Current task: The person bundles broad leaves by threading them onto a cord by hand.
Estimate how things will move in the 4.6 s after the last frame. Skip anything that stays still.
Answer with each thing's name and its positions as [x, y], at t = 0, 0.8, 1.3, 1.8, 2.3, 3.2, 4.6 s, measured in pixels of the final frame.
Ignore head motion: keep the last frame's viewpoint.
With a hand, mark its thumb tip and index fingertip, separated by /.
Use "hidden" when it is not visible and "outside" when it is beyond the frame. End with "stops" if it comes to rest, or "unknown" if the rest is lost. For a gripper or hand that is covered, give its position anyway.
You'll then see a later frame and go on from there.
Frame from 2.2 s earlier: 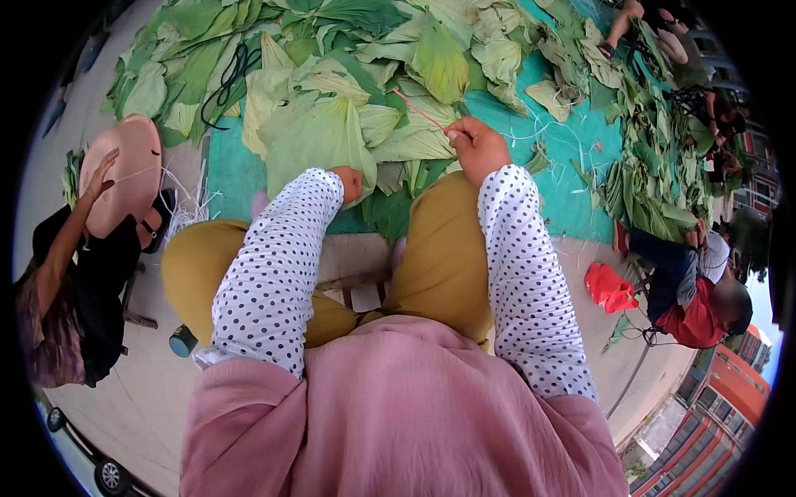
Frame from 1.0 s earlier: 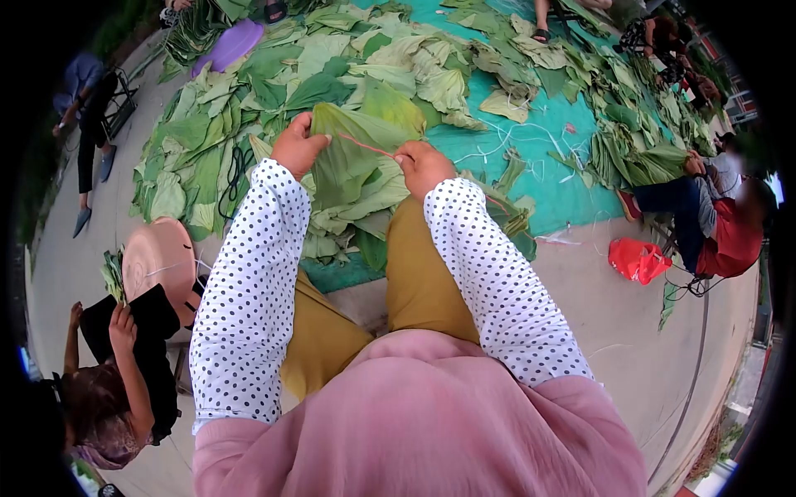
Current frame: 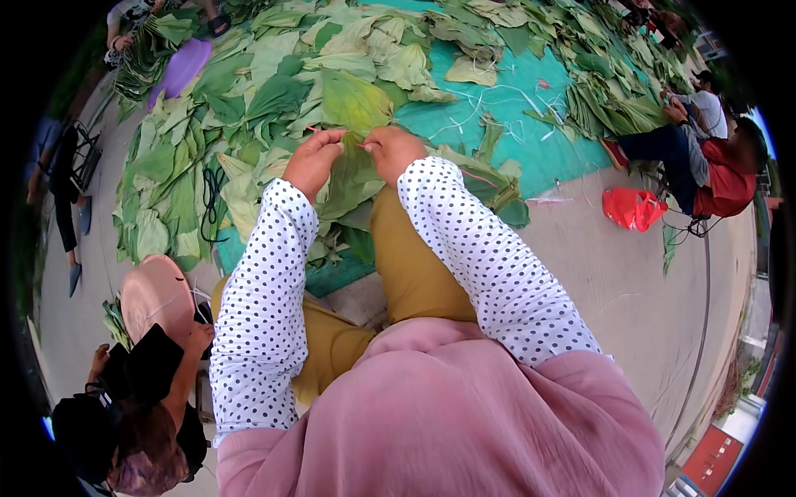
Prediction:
red cord with threading needle: [348, 139] [380, 134] [409, 158] [348, 128] [345, 137] [347, 142] [360, 144]
large pale green leaf: [350, 178] [385, 165] [447, 186] hidden hidden hidden hidden
green leaf with pale underside: hidden hidden hidden [314, 186] [290, 178] [314, 162] [369, 185]
left hand: [339, 148]/[349, 135] [355, 141]/[369, 126] [355, 138]/[374, 129] [290, 121]/[301, 122] [329, 193]/[315, 170] [320, 148]/[316, 137] [350, 140]/[356, 140]
right hand: [371, 146]/[373, 143] [406, 151]/[407, 132] [486, 189]/[492, 174] [377, 147]/[379, 147] [375, 151]/[378, 150] [374, 153]/[377, 151] [390, 151]/[390, 144]

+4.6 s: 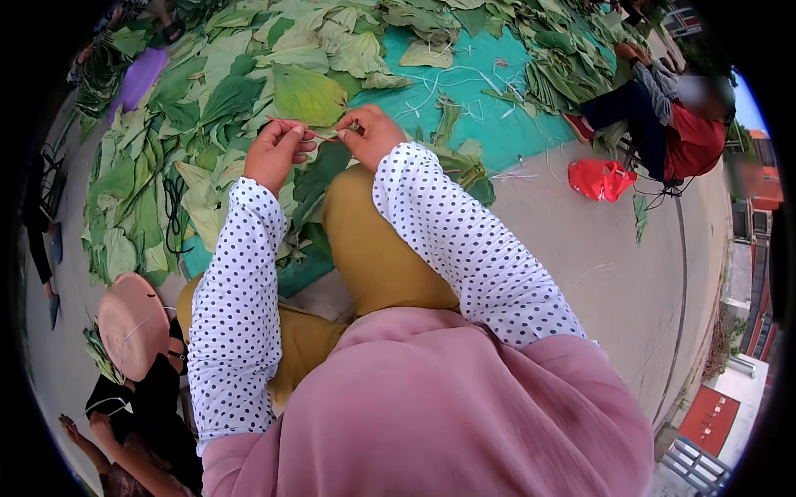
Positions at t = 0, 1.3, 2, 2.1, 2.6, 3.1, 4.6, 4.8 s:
red cord with threading needle: [311, 130] [302, 120] [294, 130] [292, 128] [287, 136] [294, 126] [339, 141] [334, 143]
small dark green leaf: hidden [284, 166] [247, 160] [242, 160] [255, 151] [283, 129] [422, 170] [401, 155]
left hand: [300, 128]/[306, 128] [262, 200]/[260, 189] [253, 174]/[243, 170] [236, 158]/[228, 156] [239, 148]/[235, 137] [267, 126]/[259, 121] [308, 125]/[309, 128] [311, 126]/[312, 129]
right hand: [342, 135]/[342, 128] [325, 140]/[321, 143] [321, 143]/[318, 145] [321, 142]/[320, 144] [317, 146]/[315, 144] [325, 138]/[323, 139] [438, 174]/[435, 163] [420, 167]/[417, 154]

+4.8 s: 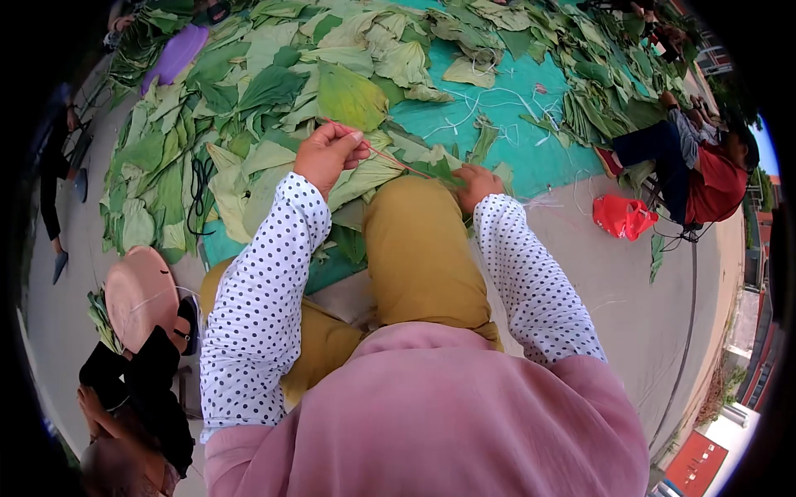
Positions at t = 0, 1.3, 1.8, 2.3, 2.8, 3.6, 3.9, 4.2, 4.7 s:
red cord with threading needle: [379, 153] [343, 130] [338, 138] [334, 144] [331, 133] [341, 126] [348, 126] [368, 130] [373, 141]
olive green leaf: hidden [277, 207] [290, 197] [300, 152] [314, 163] [350, 166] [363, 147] [375, 166] [419, 154]
left hand: [358, 133]/[358, 136] [265, 239]/[266, 242] [298, 205]/[278, 185] [295, 161]/[289, 154] [304, 138]/[308, 123] [340, 148]/[342, 135] [351, 124]/[351, 124] [346, 118]/[345, 119] [345, 119]/[346, 122]
right hand: [455, 186]/[454, 173] [362, 146]/[362, 149] [358, 152]/[360, 155] [356, 155]/[357, 156] [361, 145]/[362, 145] [364, 141]/[366, 122] [355, 151]/[356, 121] [401, 154]/[404, 133] [436, 168]/[436, 155]

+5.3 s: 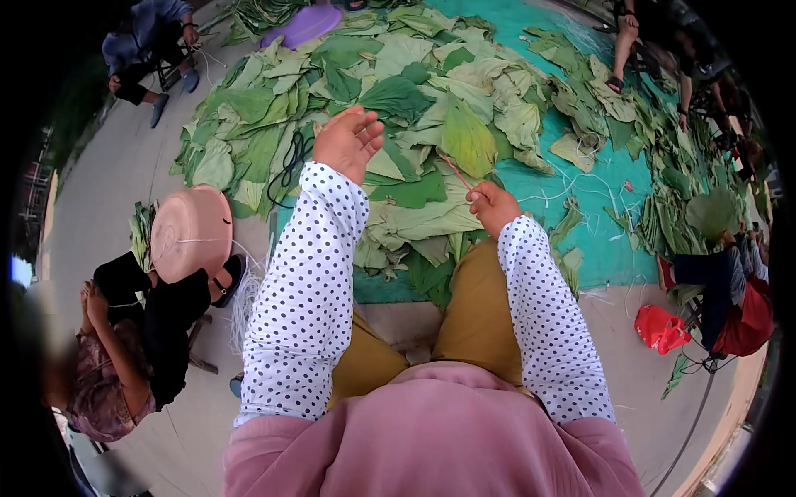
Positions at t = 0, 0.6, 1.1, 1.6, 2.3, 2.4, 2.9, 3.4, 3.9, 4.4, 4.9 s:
red cord with threading needle: [458, 174] [458, 182] hidden hidden [459, 186] [460, 189] [464, 185] [480, 176] [499, 177] [505, 184] [495, 189]
left hand: [361, 115]/[359, 110] [273, 128]/[265, 119] unknown
right hand: [475, 197]/[470, 199] [469, 194]/[466, 199] [469, 191]/[465, 197] [469, 192]/[466, 197] [472, 195]/[468, 200] [471, 196]/[467, 201] [474, 193]/[469, 197] [492, 192]/[487, 195] [509, 195]/[502, 197] [520, 206]/[517, 205] [507, 207]/[500, 210]

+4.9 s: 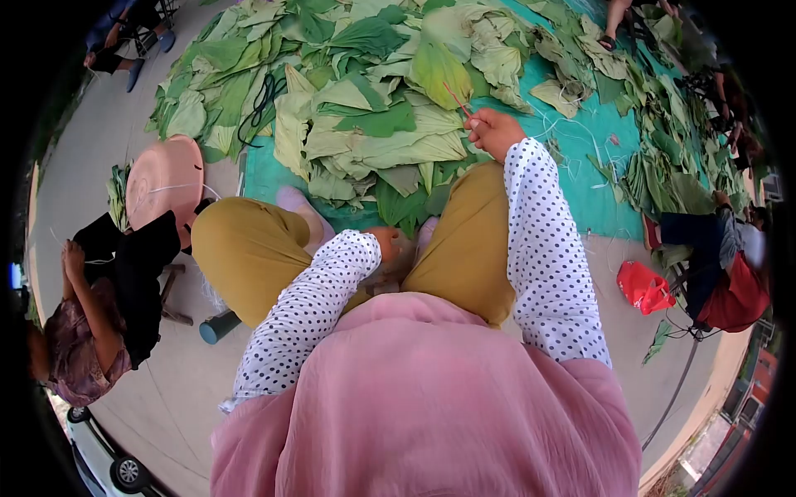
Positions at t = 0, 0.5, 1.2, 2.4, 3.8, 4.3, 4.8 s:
red cord with threading needle: [460, 104] [463, 104] [472, 100] [460, 109] [464, 111] [468, 116] [479, 93]
bunch of broad green leaves: [383, 137] [383, 130] [373, 54] [372, 75] stops
withered yellowish leaf: hidden hidden hidden [322, 155] [435, 135] [431, 159] [460, 149]
left hand: [395, 251]/[392, 233] [382, 175]/[383, 172] [307, 60]/[319, 48] [370, 171]/[384, 156] [420, 103]/[439, 98] [423, 108]/[442, 94] [479, 96]/[479, 100]
right hand: [472, 122]/[467, 126] [480, 125]/[471, 130] [486, 123]/[479, 128] [477, 130]/[471, 135] [475, 128]/[468, 129] [477, 126]/[471, 128] [479, 108]/[483, 94]

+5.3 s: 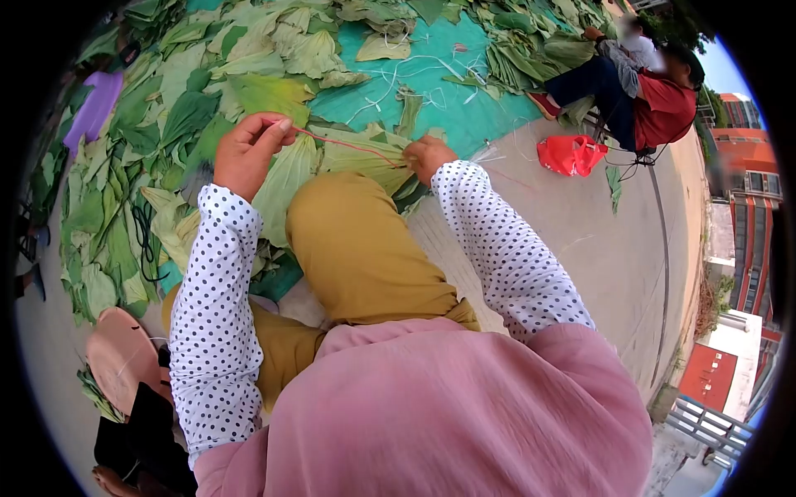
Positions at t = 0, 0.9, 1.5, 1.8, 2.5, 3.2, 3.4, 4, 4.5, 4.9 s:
red cord with threading needle: [326, 139] [307, 110] [298, 123] [303, 131] [296, 125] [305, 119] [307, 113] [329, 124] [306, 119] [305, 143]
withered yellowish leaf: [364, 158] [343, 176] [343, 176] [343, 176] [343, 176] hidden hidden hidden hidden hidden
long light green leaf: [286, 184] [286, 184] [272, 228] [266, 214] [259, 184] [300, 196] [310, 174] [359, 153] [343, 165] hidden
broad light green leaf: hidden hidden hidden hidden [298, 247] [298, 247] [298, 247] [298, 247] [311, 221] [303, 199]
left hand: [287, 122]/[293, 122] [275, 205]/[267, 196] [263, 207]/[246, 197] [254, 182]/[254, 178] [265, 133]/[256, 121] [296, 123]/[300, 122] [304, 116]/[309, 116] [306, 114]/[310, 113] [278, 197]/[271, 189] [290, 173]/[284, 168]
right hand: [421, 166]/[413, 150] [333, 125]/[332, 132] [325, 134]/[326, 142] [328, 136]/[331, 144] [328, 133]/[330, 137] [324, 127]/[324, 113] [318, 132]/[317, 111] [364, 145]/[360, 128] [326, 139]/[326, 140] [330, 158]/[332, 158]

